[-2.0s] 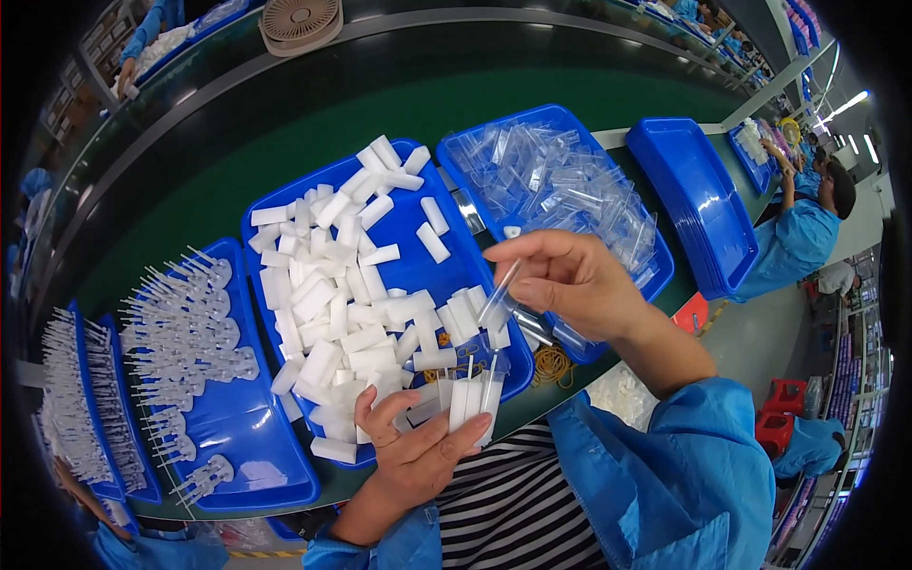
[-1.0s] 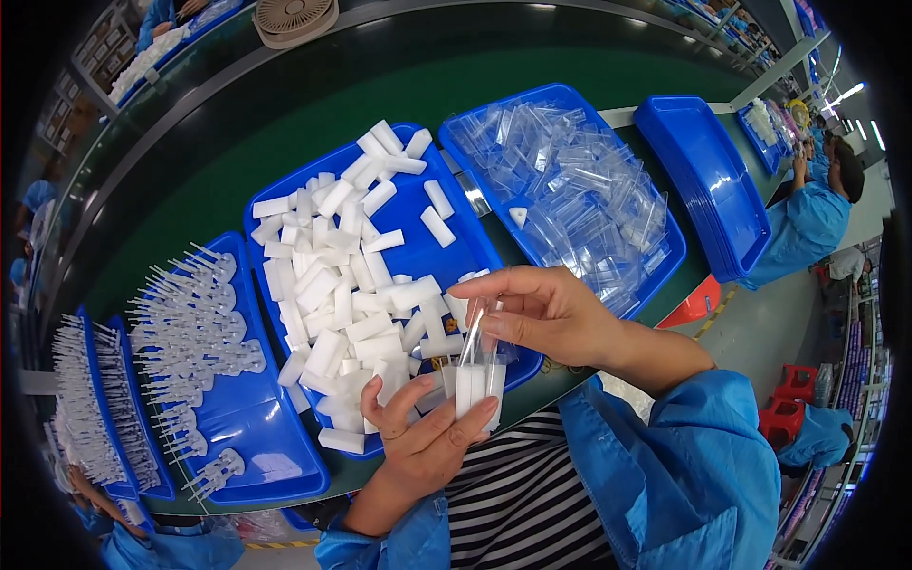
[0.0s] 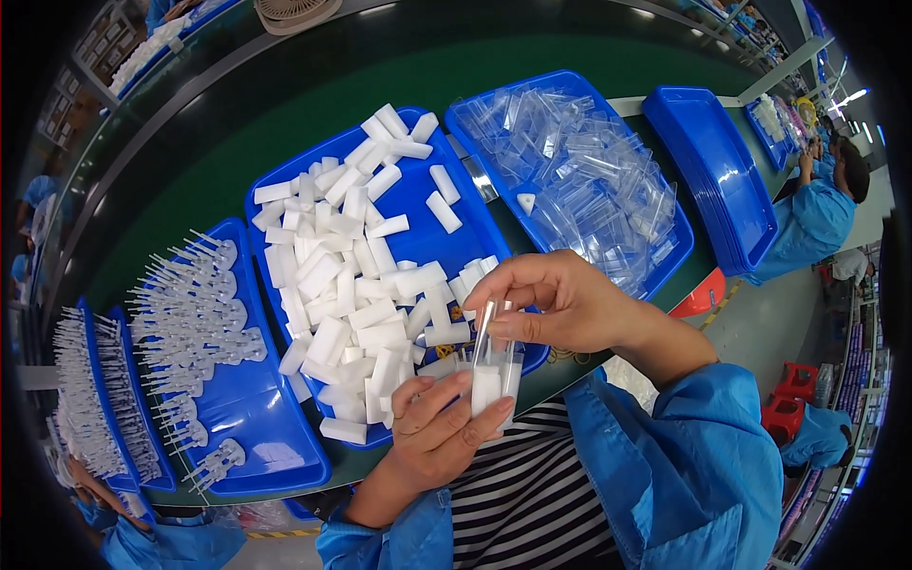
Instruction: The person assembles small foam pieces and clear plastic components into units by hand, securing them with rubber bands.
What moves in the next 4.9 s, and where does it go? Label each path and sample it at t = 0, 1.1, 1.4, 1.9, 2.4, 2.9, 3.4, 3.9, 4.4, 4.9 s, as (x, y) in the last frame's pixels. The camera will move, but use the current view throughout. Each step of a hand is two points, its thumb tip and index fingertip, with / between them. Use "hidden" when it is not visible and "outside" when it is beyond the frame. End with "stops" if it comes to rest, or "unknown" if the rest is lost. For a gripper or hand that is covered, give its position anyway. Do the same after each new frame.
round assembly of white foam wedges in clear sleeves: (492, 392) (492, 400) (480, 452) (457, 435) (407, 419) (423, 410) (444, 421) (397, 421) (468, 427) (485, 407)
yellow rubber band: hidden hidden hidden hidden hidden (437, 355) (521, 335) (452, 445) (490, 408) (468, 387)
left hand: (501, 430)/(507, 404) (512, 469)/(333, 398) (509, 515)/(498, 374) (508, 467)/(483, 412) (470, 424)/(433, 395) (479, 411)/(453, 385) (492, 417)/(432, 347) (468, 415)/(339, 321) (493, 410)/(404, 366) (500, 414)/(410, 349)
right hand: (494, 332)/(467, 303) (504, 410)/(463, 362) (517, 508)/(486, 503) (527, 370)/(518, 358) (485, 339)/(480, 330) (471, 356)/(463, 350) (567, 285)/(536, 316) (570, 486)/(537, 494) (489, 463)/(448, 397) (480, 425)/(474, 378)

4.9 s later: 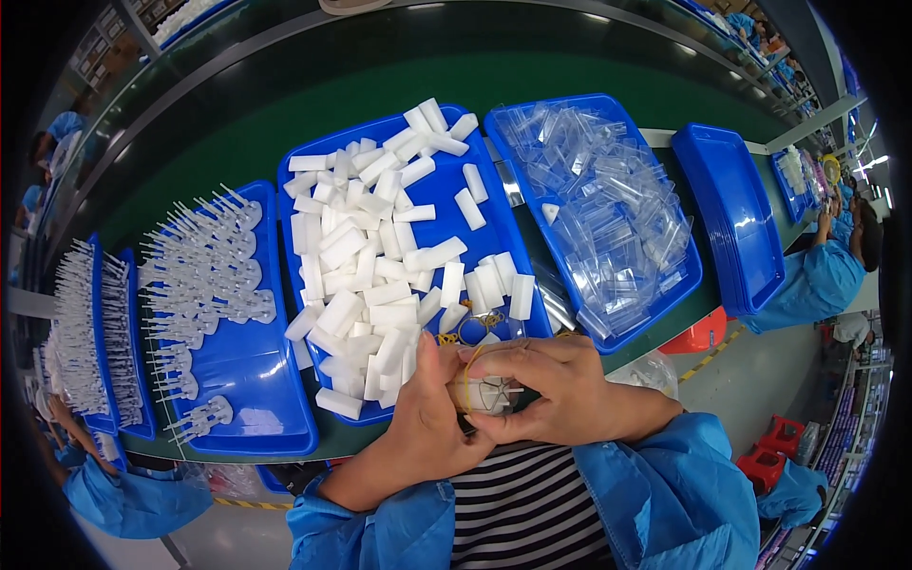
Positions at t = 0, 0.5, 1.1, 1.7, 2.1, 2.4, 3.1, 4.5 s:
round assembly of white foam wedges in clear sleeves: (487, 395) (489, 407) (499, 414) (708, 249) (718, 147) (707, 137) stops
yellow rubber band: (470, 376) (465, 398) hidden hidden hidden hidden hidden hidden
white plastic pronged base: hidden hidden hidden hidden hidden hidden (226, 307) (453, 403)
white foam wedge: (469, 208) (469, 208) (469, 208) (469, 208) (469, 208) (469, 208) (469, 208) (486, 314)
left hand: (495, 410)/(424, 329) (479, 414)/(410, 303) (492, 422)/(415, 304) (498, 464)/(459, 332) (391, 451)/(339, 355) (291, 402)/(262, 349) (238, 322)/(232, 292) (453, 417)/(454, 401)
right hand: (475, 416)/(479, 368) (467, 418)/(473, 379) (474, 437)/(478, 418) (672, 264)/(691, 236) (717, 116)/(714, 124) (697, 126)/(702, 123) (547, 206)/(532, 178) (492, 308)/(464, 276)

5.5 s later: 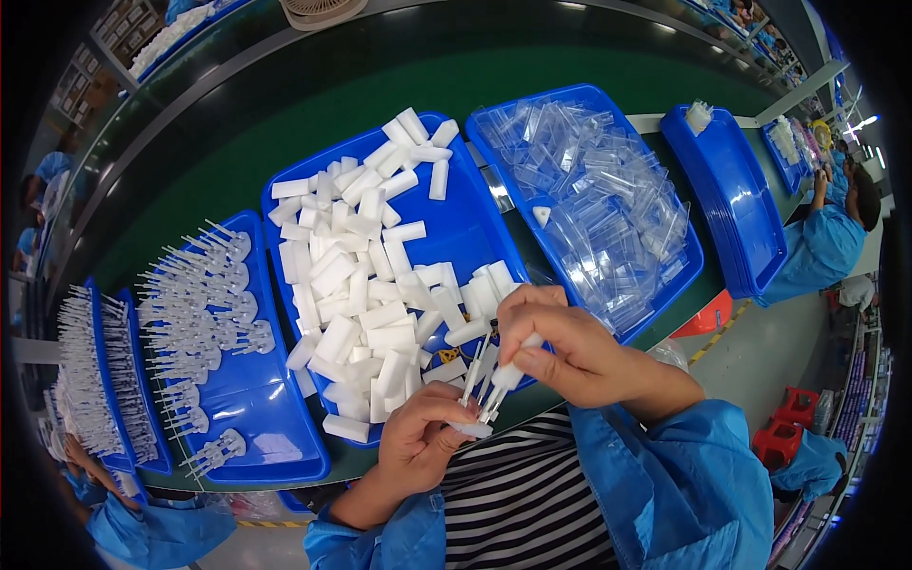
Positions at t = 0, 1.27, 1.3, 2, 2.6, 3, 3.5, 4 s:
white plastic pronged base: (472, 420) (483, 414) (484, 415) (451, 403) (438, 403) (448, 406) (445, 403) (452, 401)
white foam wedge: (516, 362) (501, 386) (502, 388) (466, 375) (452, 377) (462, 382) stops
clear plastic sleeve: hidden hidden hidden hidden (578, 266) (503, 321) (490, 332) (493, 330)
left hand: (471, 432)/(471, 414) (473, 423)/(484, 410) (474, 423)/(486, 409) (444, 413)/(441, 375) (450, 417)/(434, 373) (449, 421)/(443, 378) (450, 416)/(441, 373) (459, 411)/(453, 365)
right hand: (515, 361)/(505, 359) (495, 402)/(487, 391) (496, 403)/(486, 391) (612, 194)/(601, 172) (573, 273)/(561, 210) (506, 324)/(494, 262) (498, 332)/(485, 298) (496, 340)/(489, 307)

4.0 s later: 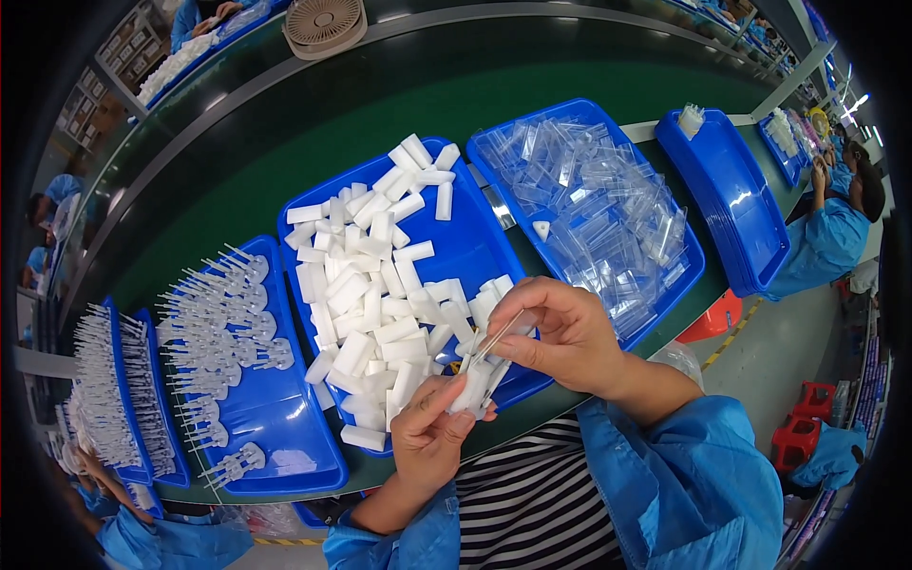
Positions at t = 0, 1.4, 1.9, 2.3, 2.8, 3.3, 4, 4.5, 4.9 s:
white plastic pronged base: (463, 409) (465, 408) (470, 409) (472, 427) (478, 429) (471, 418) (483, 430) stops
white foam wedge: (475, 386) (477, 385) (483, 385) (490, 404) (493, 401) (487, 394) (507, 411) (504, 405) (499, 403)
clear plastic sleeve: (499, 339) (497, 345) (499, 356) (494, 387) (493, 389) (488, 389) (511, 405) (507, 399) (501, 399)
left hand: (470, 418)/(463, 374) (466, 414)/(467, 372) (476, 415)/(462, 385) (485, 445)/(454, 412) (478, 434)/(456, 414) (466, 426)/(452, 404) (481, 439)/(472, 418) (477, 435)/(467, 414) (475, 439)/(464, 417)
right hand: (502, 349)/(494, 319) (495, 353)/(490, 325) (498, 357)/(494, 333) (500, 396)/(490, 372) (491, 412)/(478, 369) (512, 382)/(488, 364) (537, 395)/(519, 384) (530, 388)/(515, 381) (528, 390)/(504, 372)

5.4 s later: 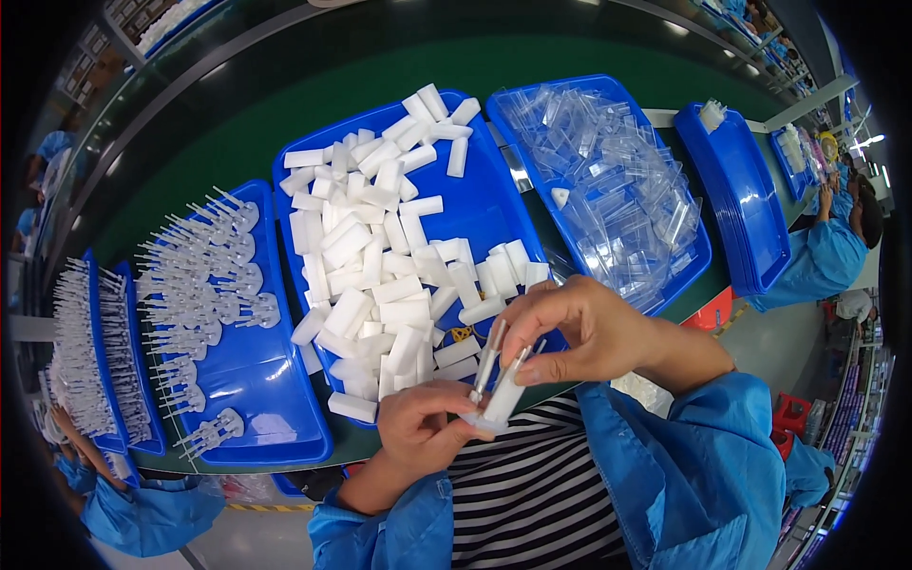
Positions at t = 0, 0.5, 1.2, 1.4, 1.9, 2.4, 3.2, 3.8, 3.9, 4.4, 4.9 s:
white plastic pronged base: (483, 420) (474, 420) (467, 405) (472, 409) (480, 404) (487, 410) (489, 423) (497, 412) (498, 413) (486, 412) (486, 403)
white foam wedge: (504, 395) (489, 384) (478, 372) (493, 374) (501, 370) (508, 379) hidden hidden hidden (513, 380) (508, 369)
clear plastic sleeve: (507, 388) (491, 376) (479, 369) (494, 371) (503, 367) (509, 375) (517, 403) (521, 396) (523, 397) (516, 379) (512, 365)
white foam wedge: hidden hidden (460, 269) (480, 282) (502, 287) (508, 321) (506, 390) (503, 389) (507, 391) (497, 377) (495, 371)
left hand: (482, 425)/(465, 401) (476, 432)/(458, 407) (469, 410)/(460, 394) (478, 416)/(474, 401) (484, 413)/(480, 397) (489, 416)/(490, 399) (491, 424)/(478, 399) (501, 425)/(519, 410) (499, 423)/(520, 410) (489, 417)/(509, 398) (488, 411)/(510, 394)
right hand: (525, 389)/(510, 367) (493, 312)/(466, 260) (449, 264)/(447, 250) (468, 247)/(450, 248) (495, 253)/(469, 255) (513, 311)/(491, 294) (513, 400)/(493, 386) (517, 386)/(509, 372) (523, 383)/(511, 370) (555, 176)/(543, 150) (562, 232)/(547, 171)

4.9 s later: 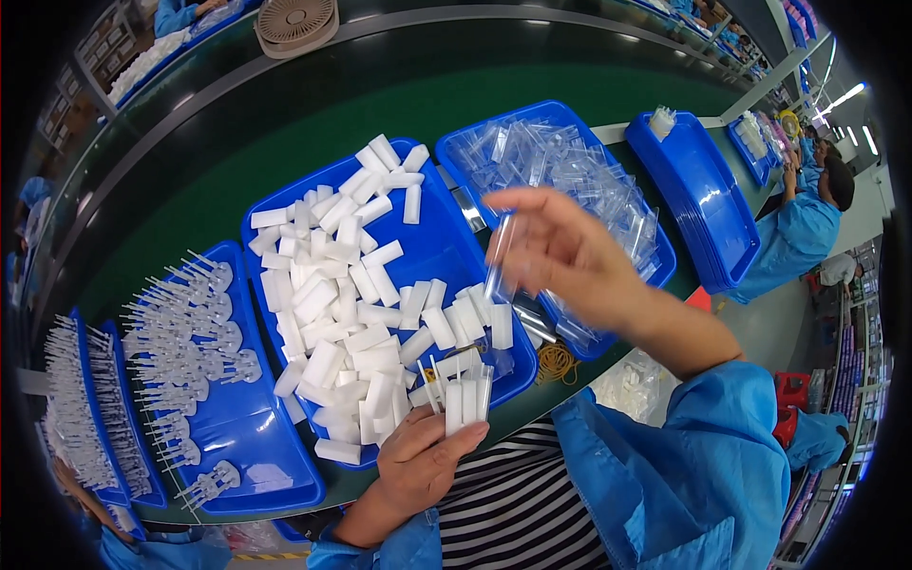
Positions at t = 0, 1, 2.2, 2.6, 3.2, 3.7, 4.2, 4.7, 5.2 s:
white plastic pronged base: (463, 435) (463, 438) (468, 441) (474, 444) (474, 447) (472, 448) (441, 443) (435, 443) (445, 442)
white foam wedge: (467, 403) (466, 409) (472, 412) (480, 417) (488, 422) (480, 418) (445, 408) (446, 407) (458, 407)
clear plastic sleeve: (504, 258) (477, 352) (479, 359) (484, 367) (495, 393) (479, 410) (445, 401) (447, 401) (459, 401)
white foam wedge: (382, 255) (382, 255) (382, 255) (382, 255) (382, 255) (382, 255) (382, 255) (389, 253) (429, 330)
left hand: (467, 442)/(483, 424) (465, 441)/(447, 403) (478, 445)/(452, 395) (484, 446)/(468, 399) (474, 446)/(466, 426) (472, 446)/(455, 431) (458, 444)/(430, 433) (446, 444)/(429, 436) (456, 441)/(453, 435)
right hand: (511, 267)/(489, 210) (484, 355)/(455, 316) (490, 368)/(466, 330) (491, 370)/(463, 334) (508, 401)/(489, 374) (488, 430)/(462, 395) (428, 291)/(405, 259) (404, 259)/(377, 244) (417, 322)/(381, 316)

